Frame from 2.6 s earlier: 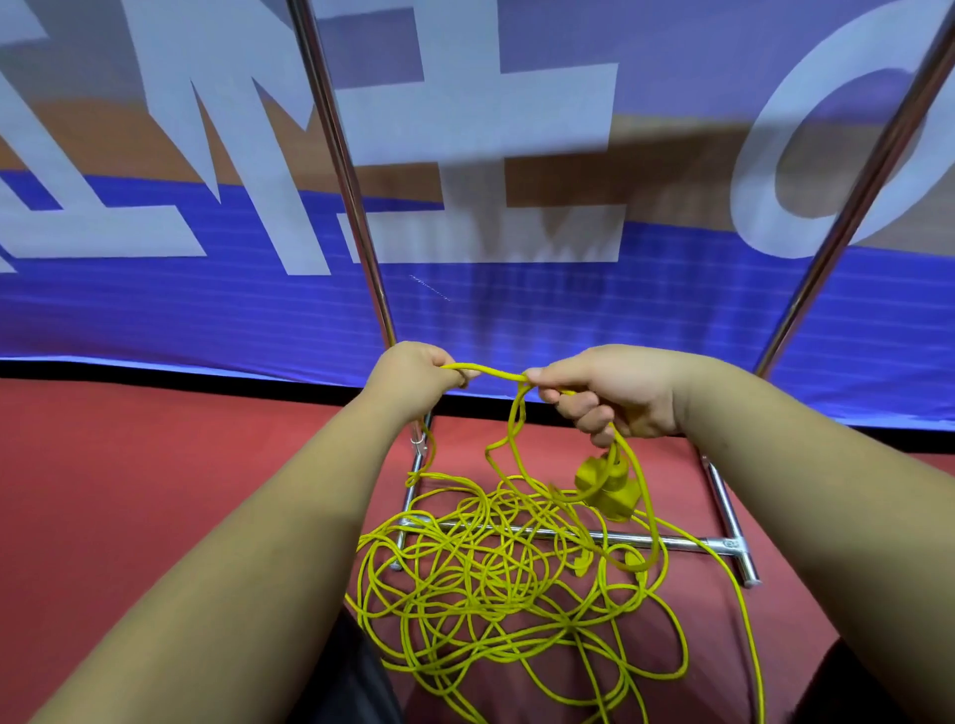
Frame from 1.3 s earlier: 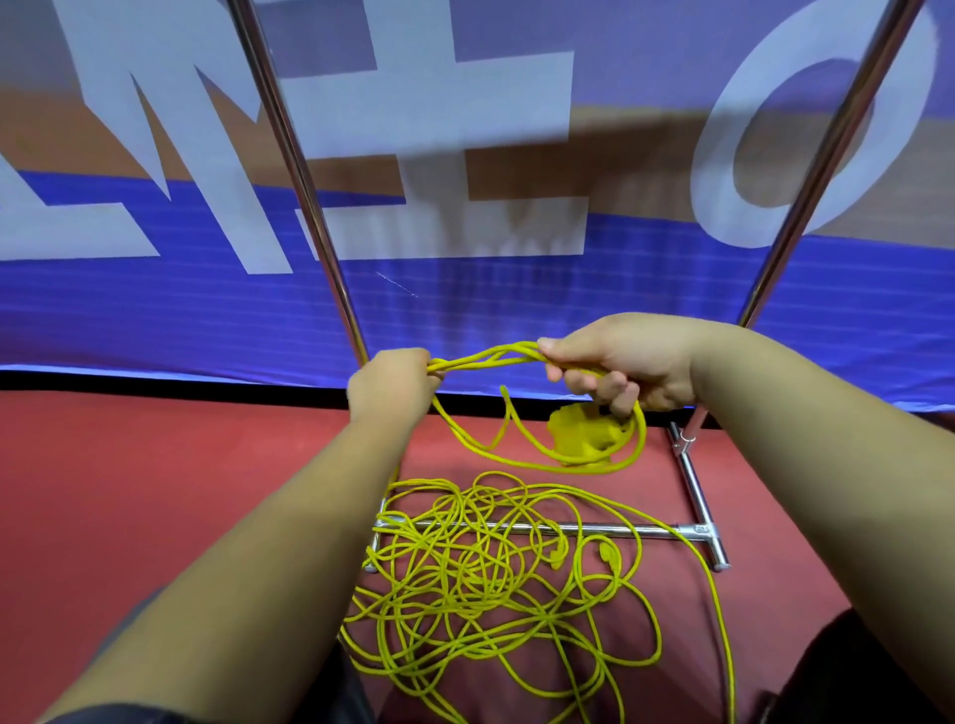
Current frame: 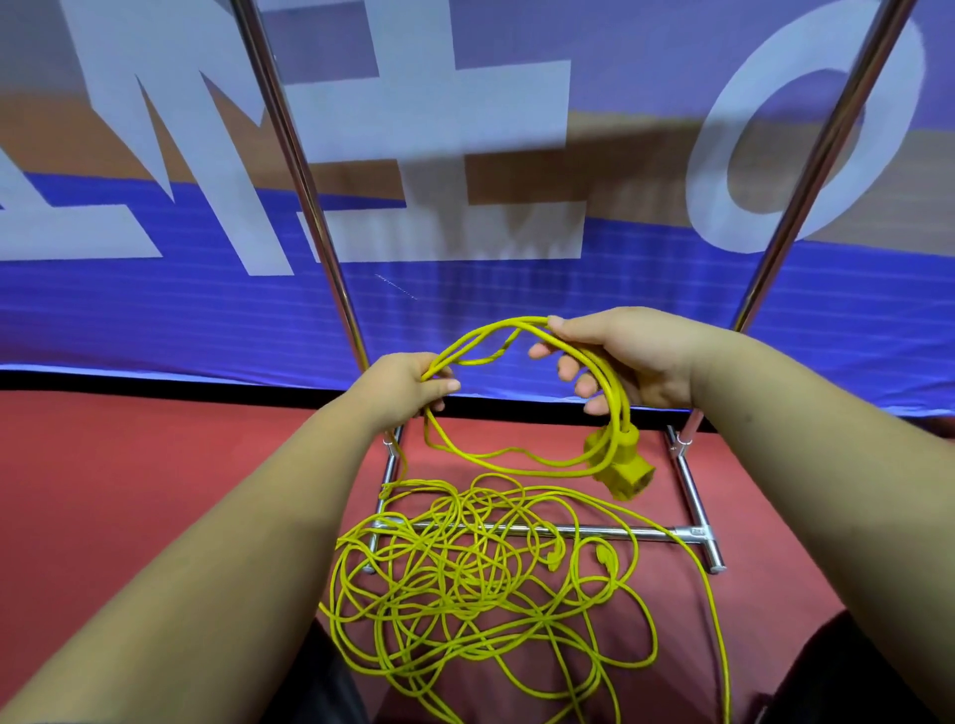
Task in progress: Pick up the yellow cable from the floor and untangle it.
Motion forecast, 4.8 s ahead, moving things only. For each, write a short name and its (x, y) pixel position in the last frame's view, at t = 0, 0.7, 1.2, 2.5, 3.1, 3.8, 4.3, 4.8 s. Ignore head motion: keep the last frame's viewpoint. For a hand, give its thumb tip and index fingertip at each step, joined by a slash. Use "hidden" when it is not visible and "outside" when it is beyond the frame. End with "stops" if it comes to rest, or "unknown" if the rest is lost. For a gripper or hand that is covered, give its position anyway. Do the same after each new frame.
yellow extension cable: (618, 460) (609, 468) (568, 451) (594, 452) (582, 459) (662, 437) (649, 400) (641, 419)
left hand: (454, 382)/(450, 385) (483, 377)/(445, 361) (543, 338)/(503, 407) (517, 325)/(517, 340) (486, 321)/(472, 348) (493, 416)/(457, 425) (396, 438)/(379, 454) (470, 367)/(466, 397)
right hand: (547, 320)/(531, 359) (550, 310)/(545, 346) (550, 310)/(535, 340) (539, 328)/(526, 369) (509, 324)/(509, 361) (580, 307)/(576, 339) (680, 249)/(656, 264) (627, 271)/(600, 293)

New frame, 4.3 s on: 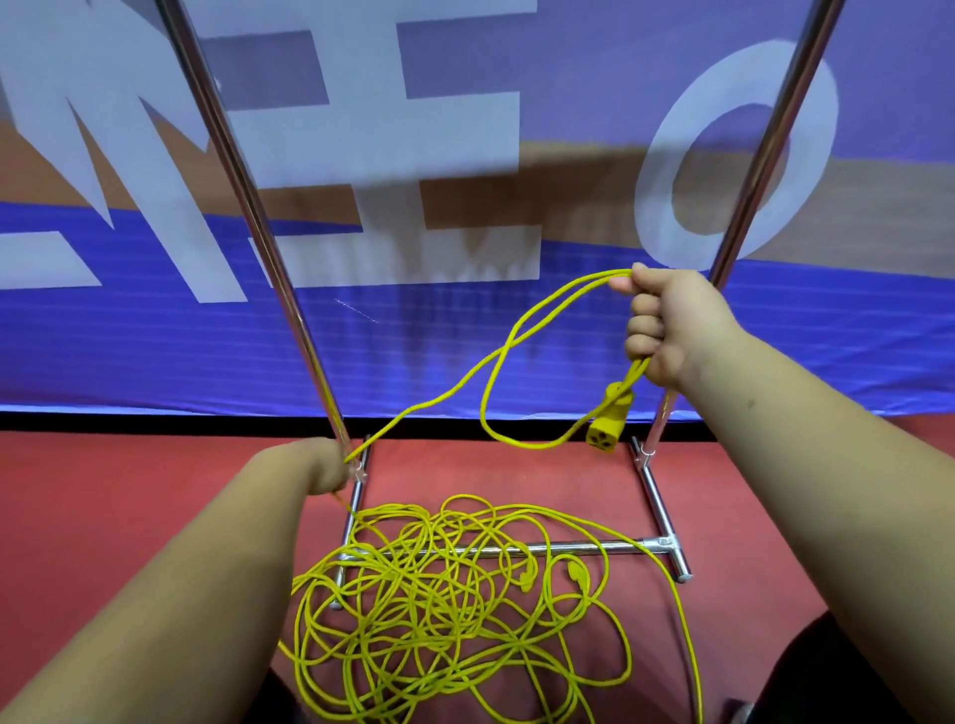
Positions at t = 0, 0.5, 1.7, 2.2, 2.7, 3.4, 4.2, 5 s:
yellow extension cable: (609, 419) (601, 440) (521, 497) (533, 510) (514, 497) (540, 458) (583, 455) (542, 439)
left hand: (359, 467)/(341, 486) (431, 394)/(428, 424) (453, 367)/(444, 403) (462, 382)/(483, 374) (508, 412)/(490, 402) (421, 400)/(436, 394) (399, 521)/(383, 522) (421, 521)/(447, 528)
right hand: (629, 273)/(608, 288) (581, 295)/(556, 316) (489, 353)/(487, 379) (495, 358)/(481, 387) (479, 359)/(478, 389) (520, 325)/(521, 354) (559, 286)/(570, 328) (598, 284)/(578, 302)

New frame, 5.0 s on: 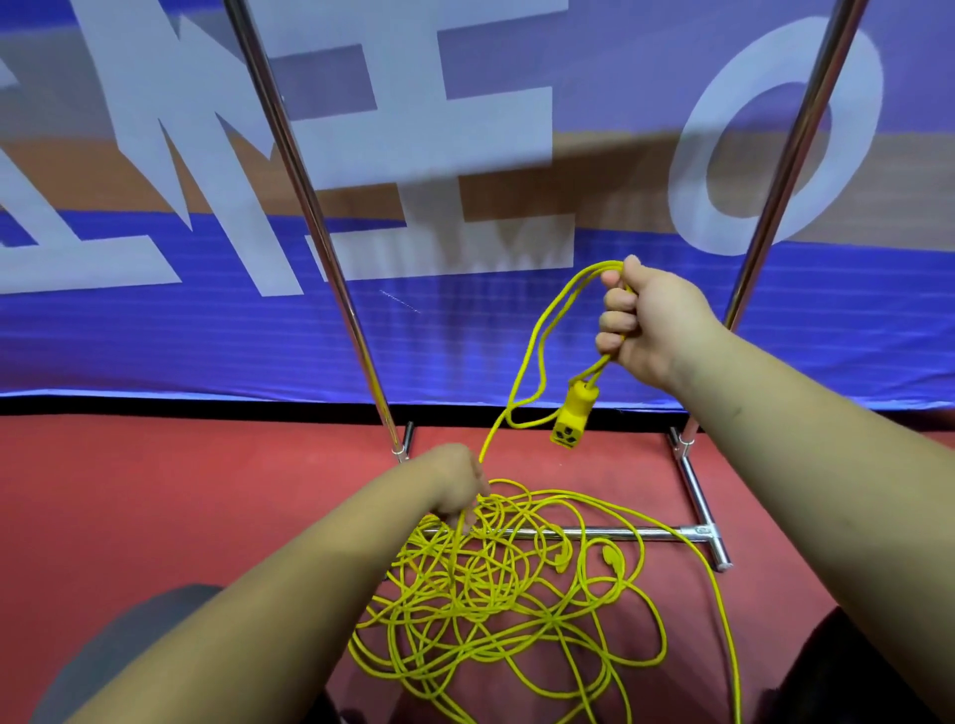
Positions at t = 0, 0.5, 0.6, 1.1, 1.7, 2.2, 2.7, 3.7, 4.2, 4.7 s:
yellow extension cable: (573, 413) (588, 404) (587, 404) (559, 446) (522, 457) (444, 407) (465, 446) (584, 458) (611, 431) (601, 421)
left hand: (459, 490)/(483, 498) (541, 512)/(531, 507) (558, 469)/(541, 481) (562, 402)/(565, 412) (534, 356)/(519, 356) (484, 311)/(474, 319) (492, 322)/(488, 351) (515, 466)/(512, 404) (519, 399)/(528, 393) (500, 390)/(509, 379)
right hand: (626, 265)/(607, 282) (633, 266)/(637, 288) (629, 278)/(639, 301) (578, 330)/(566, 330) (560, 346)/(543, 368) (517, 384)/(514, 384) (515, 318)/(487, 363) (526, 300)/(518, 331) (568, 286)/(556, 314) (585, 287)/(568, 312)

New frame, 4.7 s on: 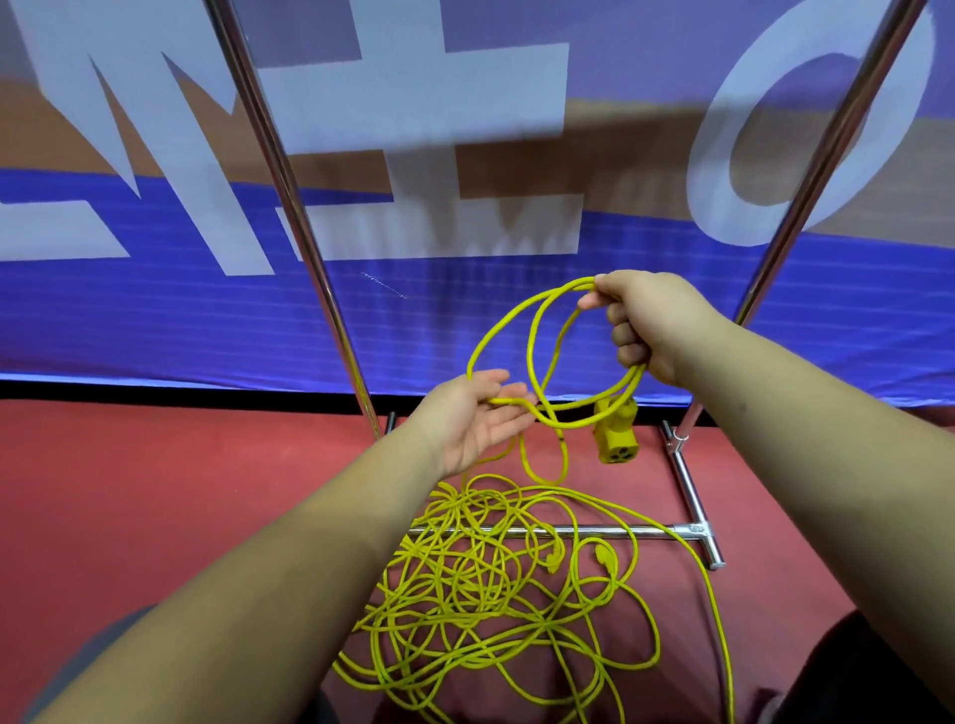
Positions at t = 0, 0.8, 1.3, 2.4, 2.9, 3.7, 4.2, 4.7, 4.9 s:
yellow extension cable: (615, 430) (629, 453) (563, 446) (580, 492) (559, 470) (558, 466) (554, 469) (601, 482) (622, 540)
left hand: (502, 391)/(511, 379) (454, 385)/(458, 383) (479, 379)/(480, 386) (465, 273)/(498, 284) (435, 287)/(455, 320) (420, 367)/(431, 403) (541, 395)/(517, 349) (449, 367)/(468, 372) (497, 395)/(491, 380)
right hand: (602, 281)/(582, 307) (552, 329)/(553, 365) (536, 317)/(531, 352) (545, 302)/(528, 364) (532, 322)/(513, 349) (531, 316)/(522, 344) (541, 299)/(512, 309) (542, 333)/(526, 361) (528, 352)/(516, 375)

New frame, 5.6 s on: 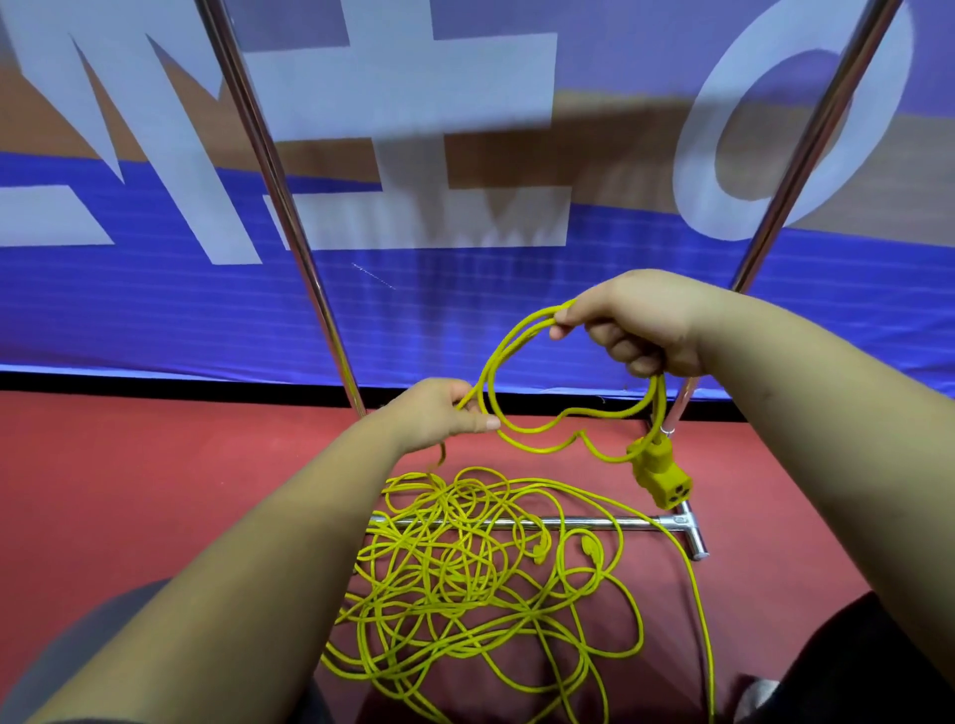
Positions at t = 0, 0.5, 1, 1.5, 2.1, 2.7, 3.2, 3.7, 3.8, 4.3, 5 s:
yellow extension cable: (660, 470) (592, 400) (608, 412) (560, 510) (573, 456) (597, 504) (666, 442) (589, 444) (592, 462) (582, 407) (575, 456)
left hand: (498, 423)/(467, 422) (396, 477)/(383, 486) (513, 409)/(531, 410) (524, 374)/(511, 352) (439, 491)/(425, 512) (377, 398)/(359, 411) (396, 345)/(366, 389) (506, 347)/(520, 351) (503, 342)/(502, 342) (434, 459)/(387, 495) (566, 415)/(547, 367)
right hand: (564, 315)/(557, 340) (659, 212)/(635, 224) (609, 243)/(606, 246) (507, 343)/(506, 371) (583, 260)/(569, 280) (585, 255)/(605, 293) (687, 214)/(691, 245) (562, 286)/(569, 302) (527, 321)/(539, 347) (649, 219)/(669, 225) (593, 265)/(622, 281)

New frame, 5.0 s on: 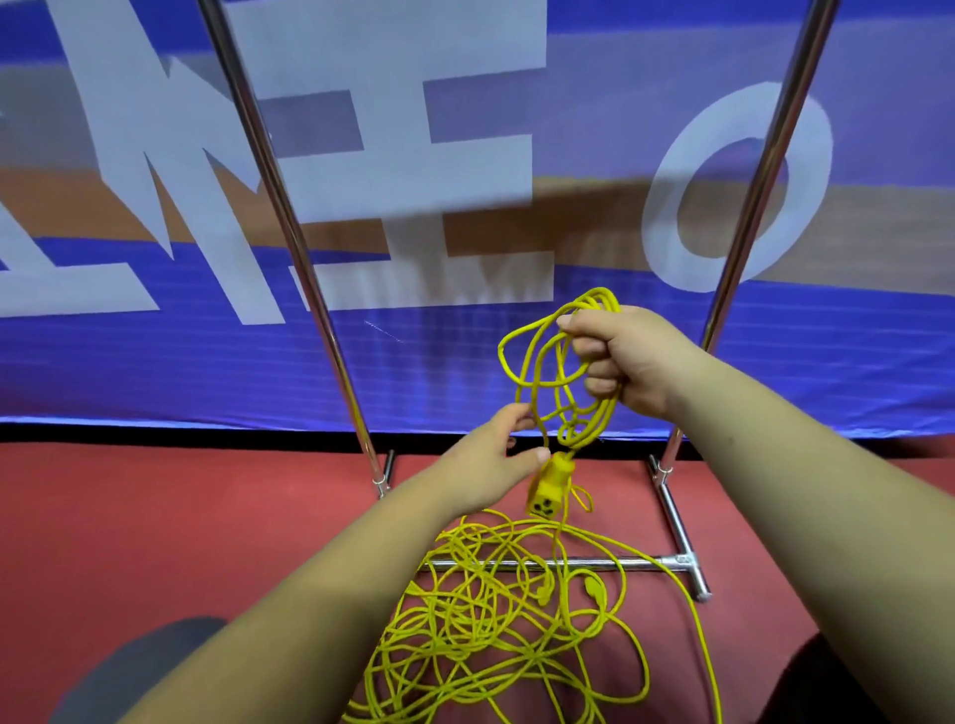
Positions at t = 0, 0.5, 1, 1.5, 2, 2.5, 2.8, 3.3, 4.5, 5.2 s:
yellow extension cable: (551, 487) (633, 501) (616, 484) (568, 517) (554, 525) (567, 540) (591, 523) (541, 523) (589, 473) (517, 582)
left hand: (549, 452)/(533, 410) (532, 377)/(513, 427) (474, 499)/(480, 493) (536, 497)/(552, 500) (518, 442)/(501, 411) (478, 410)/(474, 455) (496, 389)/(475, 421) (453, 374)/(467, 423) (471, 466)/(458, 472) (480, 416)/(437, 441)
right hand: (561, 323)/(580, 336) (573, 314)/(587, 333) (609, 306)/(596, 321) (547, 344)/(548, 366) (505, 394)/(497, 421) (509, 388)/(524, 393) (513, 378)/(524, 420) (516, 355)/(537, 374) (599, 298)/(597, 312) (466, 426)/(471, 442)

